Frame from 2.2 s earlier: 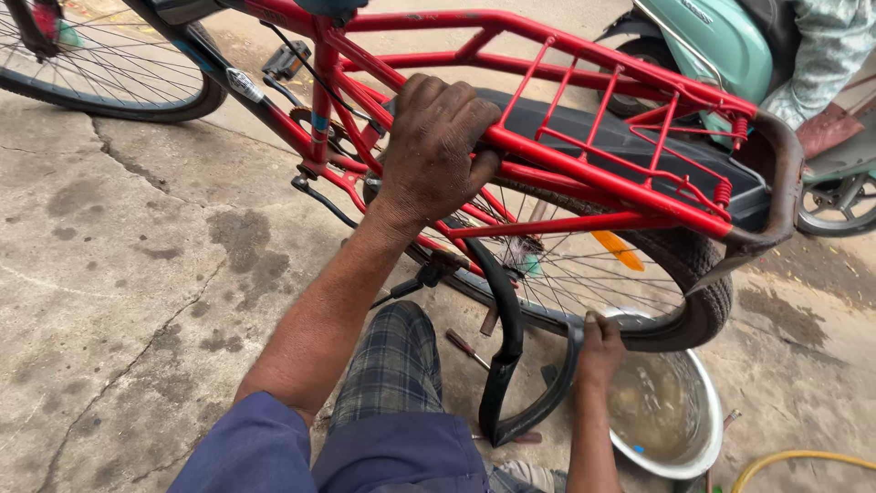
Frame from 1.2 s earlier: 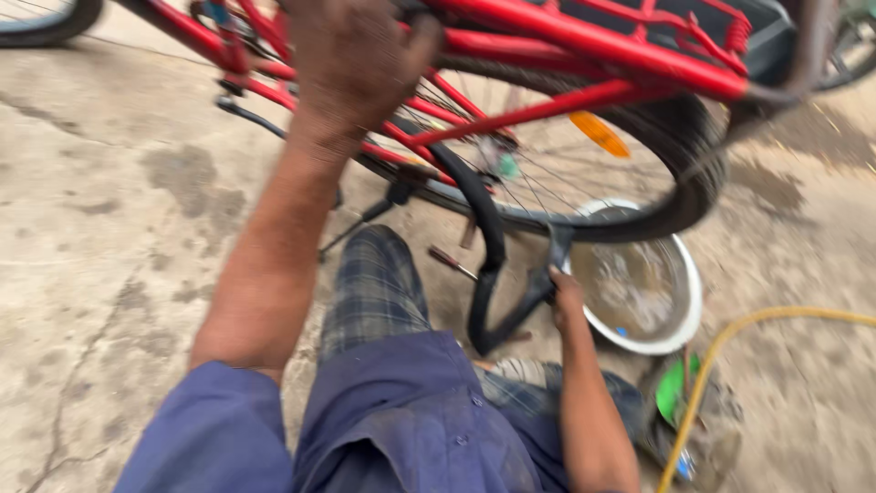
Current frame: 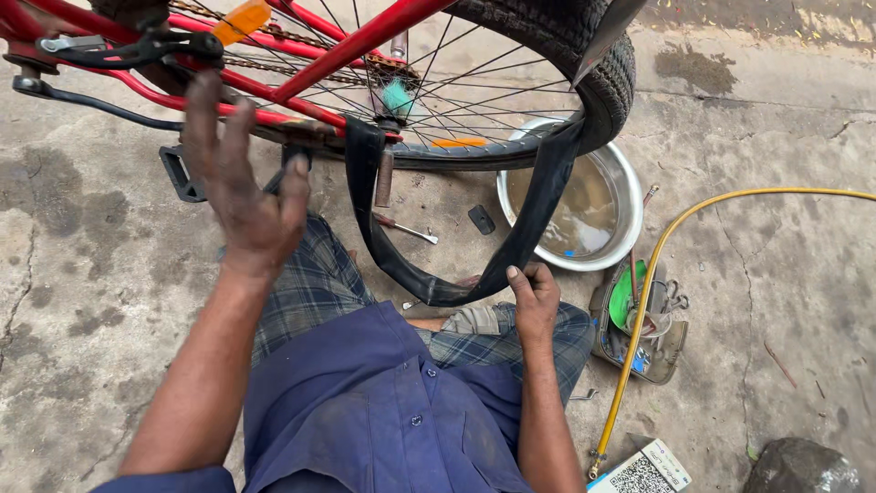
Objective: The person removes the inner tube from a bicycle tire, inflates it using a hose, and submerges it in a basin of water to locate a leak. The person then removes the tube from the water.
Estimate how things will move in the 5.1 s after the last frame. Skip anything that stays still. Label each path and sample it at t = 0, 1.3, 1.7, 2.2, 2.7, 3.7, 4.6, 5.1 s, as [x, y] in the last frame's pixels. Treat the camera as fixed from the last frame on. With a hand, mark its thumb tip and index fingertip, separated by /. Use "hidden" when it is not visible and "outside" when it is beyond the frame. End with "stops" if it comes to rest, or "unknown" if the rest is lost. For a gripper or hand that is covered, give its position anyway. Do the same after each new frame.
black rubber inner tube: [445, 292] [464, 228] [444, 274] [408, 232] [444, 267] [413, 269] [450, 235] [419, 215]
left hand: [299, 142]/[244, 90] [363, 156]/[357, 152] [372, 192]/[387, 198] [377, 193]/[394, 204] [381, 205]/[389, 208] [360, 201]/[383, 215] [528, 136]/[529, 124] [544, 131]/[556, 134]
right hand: [509, 263]/[513, 271] [512, 264]/[515, 261] [487, 257]/[489, 251] [406, 189]/[389, 196] [472, 270]/[467, 286] [508, 209]/[513, 200] [534, 306]/[537, 305] [521, 300]/[527, 304]

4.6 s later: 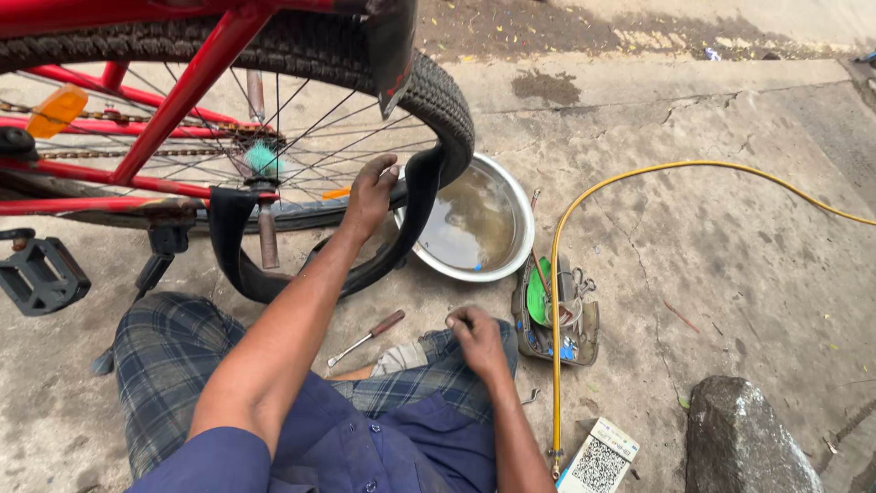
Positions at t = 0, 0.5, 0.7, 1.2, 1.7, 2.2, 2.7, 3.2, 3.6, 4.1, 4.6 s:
black rubber inner tube: [349, 281] [314, 270] [309, 273] [305, 275] [305, 265] [288, 265] [303, 277] [316, 266] [303, 281] [298, 283] [381, 262]
left hand: [394, 168]/[393, 157] [410, 161]/[423, 160] [413, 163]/[422, 160] [402, 158]/[415, 156] [410, 151]/[416, 151] [408, 153]/[419, 155] [418, 168]/[418, 162] [424, 170]/[418, 169] [402, 156]/[413, 158] [407, 160]/[417, 156] [413, 162]/[414, 168]

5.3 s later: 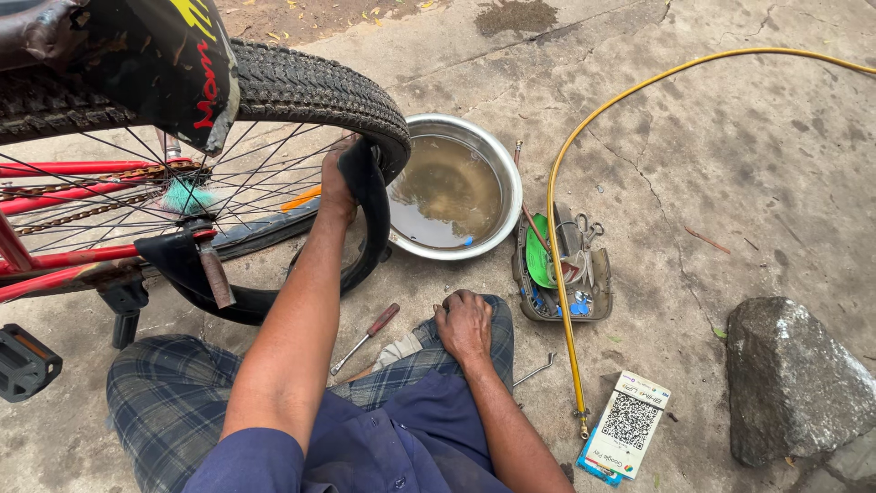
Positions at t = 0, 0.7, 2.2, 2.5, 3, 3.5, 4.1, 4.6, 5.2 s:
black rubber inner tube: [363, 263] [364, 265] [363, 268] [364, 267] [362, 261] [364, 263] [372, 257] [295, 287] [370, 284]
left hand: [357, 142]/[370, 150] [354, 142]/[371, 161] [343, 145]/[361, 156] [350, 148]/[365, 156] [353, 149]/[367, 157] [354, 150]/[365, 157] [355, 153]/[371, 150] [376, 159]/[381, 157] [382, 174]/[385, 162]
right hand: [438, 307]/[449, 302] [439, 308]/[450, 303] [437, 306]/[448, 303] [437, 306]/[448, 301] [439, 307]/[449, 300] [438, 308]/[449, 301] [441, 309]/[452, 306] [436, 304]/[447, 302] [386, 217]/[402, 228]

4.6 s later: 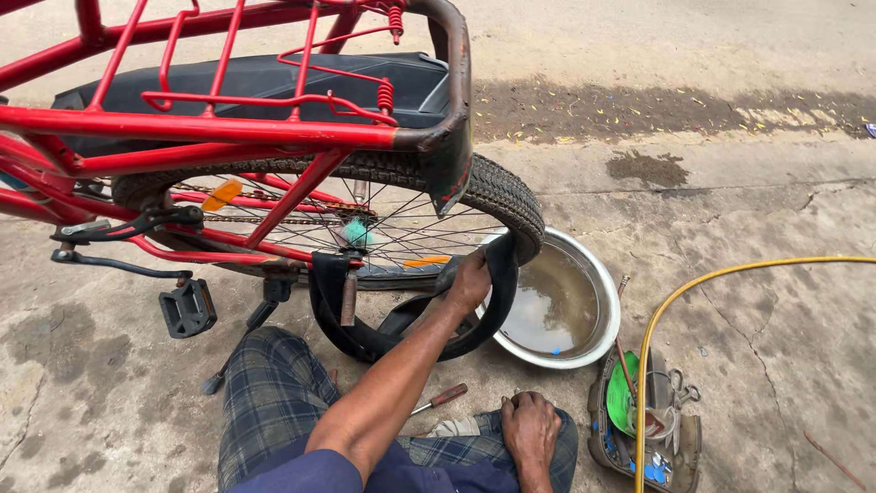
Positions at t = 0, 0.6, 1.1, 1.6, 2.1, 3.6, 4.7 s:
black rubber inner tube: [390, 336] [451, 357] [434, 396] [418, 407] [421, 402] [450, 491] [471, 455]
left hand: [497, 252]/[500, 252] [498, 265]/[502, 256] [447, 296]/[449, 288] [401, 372]/[394, 368] [397, 373]/[393, 369] [384, 360]/[382, 360] [417, 351]/[421, 346]
right hand: [505, 400]/[515, 403] [486, 302]/[495, 317] [452, 377]/[467, 394] [484, 351]/[484, 349] [487, 303]/[496, 301] outside outside

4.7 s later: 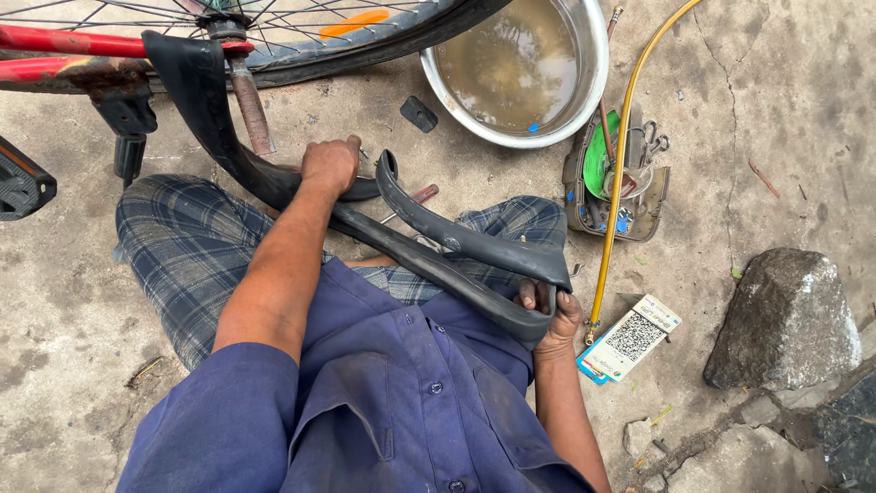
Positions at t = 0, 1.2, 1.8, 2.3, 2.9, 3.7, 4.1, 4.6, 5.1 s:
black rubber inner tube: [431, 260] [431, 252] [424, 248] [348, 225] [382, 230] [350, 225] [335, 219] [336, 236] [336, 227]
small metal valve pin: hidden hidden [355, 162] [317, 157] [328, 173] [304, 167] [323, 159] [351, 188] [375, 213]
left hand: [346, 158]/[350, 151] [358, 158]/[358, 155] [355, 162]/[361, 155] [315, 153]/[325, 152] [332, 169]/[345, 185] [293, 160]/[310, 171] [314, 156]/[329, 163] [327, 172]/[351, 181] [349, 214]/[327, 182]
right hand: [566, 294]/[551, 295] [555, 270]/[532, 249] [533, 238]/[500, 209] [365, 283]/[381, 258] [419, 219]/[406, 212] [359, 254]/[357, 253] [345, 239]/[363, 173] [337, 198]/[339, 184] [384, 215]/[377, 199]

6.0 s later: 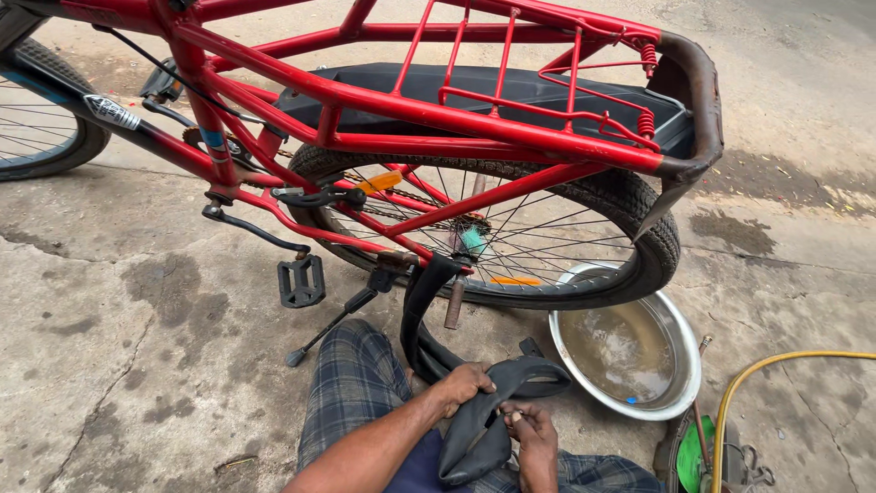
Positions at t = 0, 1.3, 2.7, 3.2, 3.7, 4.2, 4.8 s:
left hand: [494, 388]/[500, 381] [501, 392]/[506, 387] [498, 379]/[523, 383] [497, 379]/[517, 375] [496, 377]/[516, 375] [502, 384]/[518, 381] [502, 383]/[518, 384]
right hand: [516, 414]/[515, 407] [528, 408]/[531, 406] [509, 409]/[522, 384] [528, 413]/[532, 402] [521, 406]/[515, 399] [520, 406]/[514, 403] [518, 406]/[510, 411]

